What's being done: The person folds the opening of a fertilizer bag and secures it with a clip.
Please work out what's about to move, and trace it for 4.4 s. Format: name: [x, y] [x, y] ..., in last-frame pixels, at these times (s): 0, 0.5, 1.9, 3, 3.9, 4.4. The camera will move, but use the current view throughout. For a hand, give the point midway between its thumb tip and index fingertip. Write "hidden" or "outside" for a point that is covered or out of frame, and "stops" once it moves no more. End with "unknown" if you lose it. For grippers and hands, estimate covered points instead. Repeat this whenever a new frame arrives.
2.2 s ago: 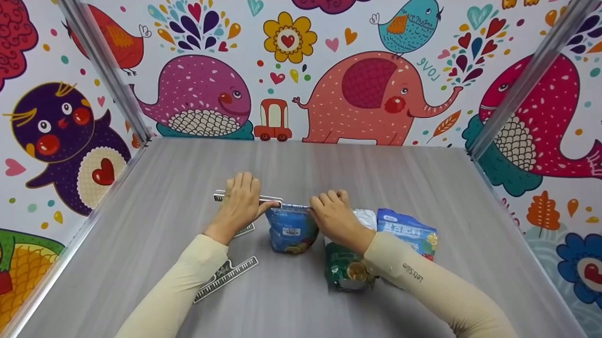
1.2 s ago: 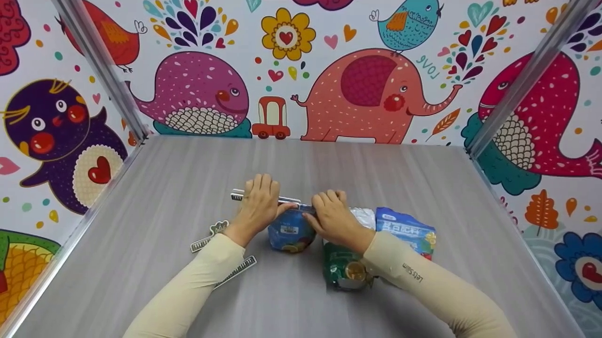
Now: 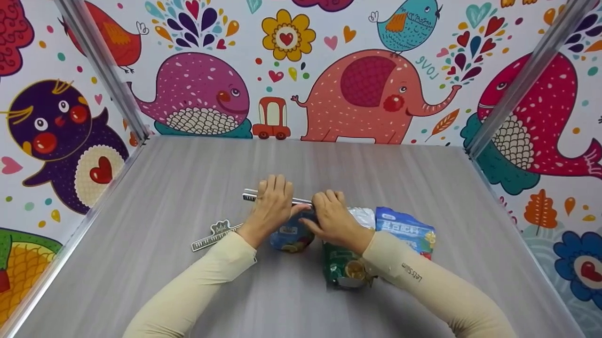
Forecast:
piano-key bag clip: [277, 199] [282, 199] [294, 201] stops
left hand: [299, 202] [301, 203] [313, 207] [300, 204] [265, 202] [263, 206]
right hand: [306, 219] [307, 218] [318, 216] stops

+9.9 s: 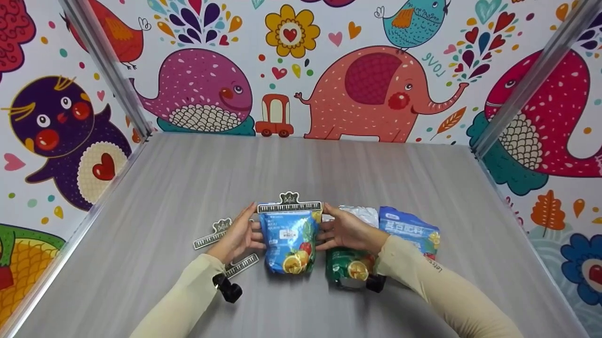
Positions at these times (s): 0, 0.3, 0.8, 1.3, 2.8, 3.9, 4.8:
light blue fertilizer bag: [290, 240] [289, 240] [287, 239] [288, 241] [291, 247] [288, 255] [288, 255]
piano-key bag clip: [290, 206] [288, 206] [288, 209] [288, 212] [290, 216] [284, 218] [284, 218]
left hand: [258, 210] [257, 214] [258, 217] [257, 222] [263, 223] [279, 214] [302, 202]
right hand: [320, 212] [321, 214] [321, 220] [320, 223] [313, 228] [328, 214] [347, 207]

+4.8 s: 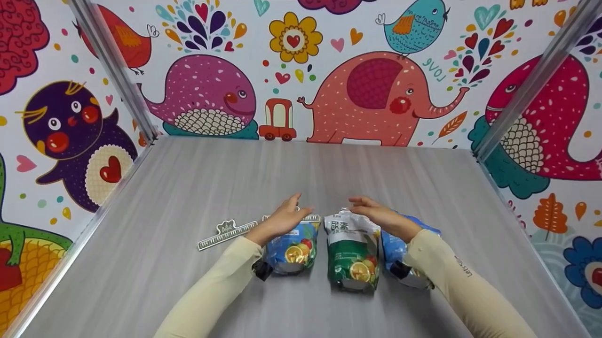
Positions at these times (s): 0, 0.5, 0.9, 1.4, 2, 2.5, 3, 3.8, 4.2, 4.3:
left hand: [305, 204] [320, 205] [330, 210] [340, 216] [347, 215] [348, 217] [351, 220] stops
right hand: [349, 209] [354, 208] [356, 211] [357, 215] [358, 218] stops

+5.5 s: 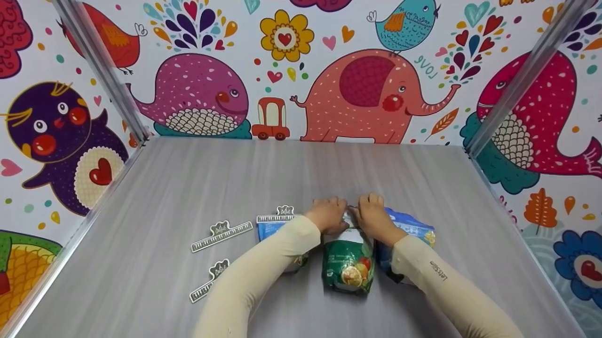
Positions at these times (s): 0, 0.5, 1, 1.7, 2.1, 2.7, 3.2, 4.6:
green and white fertilizer bag: [348, 249] [348, 249] [348, 251] [348, 252] [348, 254] [349, 256] [348, 257] [345, 234]
left hand: [345, 220] [347, 218] [348, 219] [349, 220] [347, 219] [347, 220] [349, 219] [348, 206]

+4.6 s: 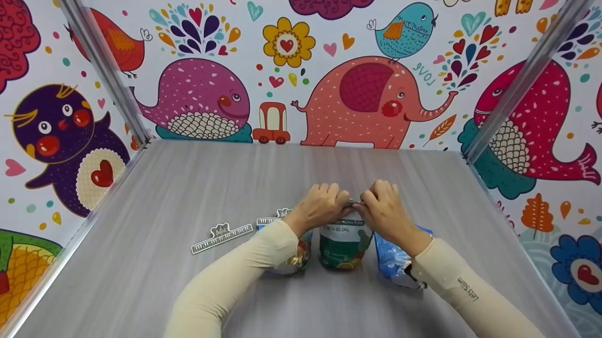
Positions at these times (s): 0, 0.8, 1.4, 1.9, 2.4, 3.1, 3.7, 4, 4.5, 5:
green and white fertilizer bag: [344, 236] [342, 229] stops
left hand: [348, 209] [342, 206] [327, 202] [327, 202] [327, 203] [329, 204] [330, 206] [333, 207] [335, 211] [337, 213]

